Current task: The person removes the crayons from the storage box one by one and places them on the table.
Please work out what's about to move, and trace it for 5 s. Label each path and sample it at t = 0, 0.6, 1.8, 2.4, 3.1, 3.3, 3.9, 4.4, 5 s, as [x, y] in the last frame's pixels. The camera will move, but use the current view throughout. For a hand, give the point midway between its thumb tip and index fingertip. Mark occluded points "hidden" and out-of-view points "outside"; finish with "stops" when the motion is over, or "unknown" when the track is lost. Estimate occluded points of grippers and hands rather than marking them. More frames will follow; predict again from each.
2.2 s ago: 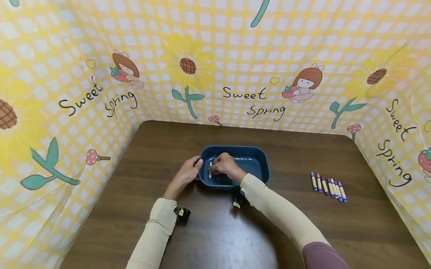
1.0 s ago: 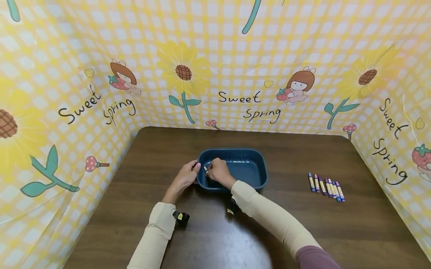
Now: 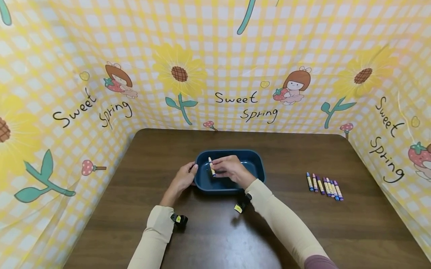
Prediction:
white crayon with yellow wrapper: [212, 167] [228, 166] [267, 161] [282, 167] [301, 173] [308, 176] [322, 179] [334, 181] [345, 184]
right hand: [204, 164] [219, 163] [259, 159] [274, 165] [293, 171] [300, 172] [314, 176] [326, 178] [335, 181]

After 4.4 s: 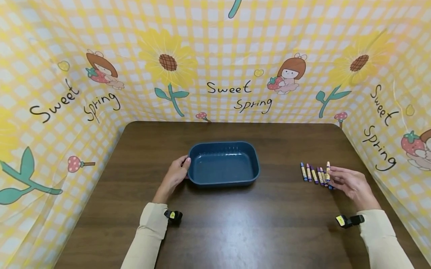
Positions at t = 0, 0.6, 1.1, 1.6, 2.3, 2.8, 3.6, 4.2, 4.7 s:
white crayon with yellow wrapper: [328, 172] [338, 175] [338, 178] stops
right hand: [320, 170] [329, 172] [329, 176] stops

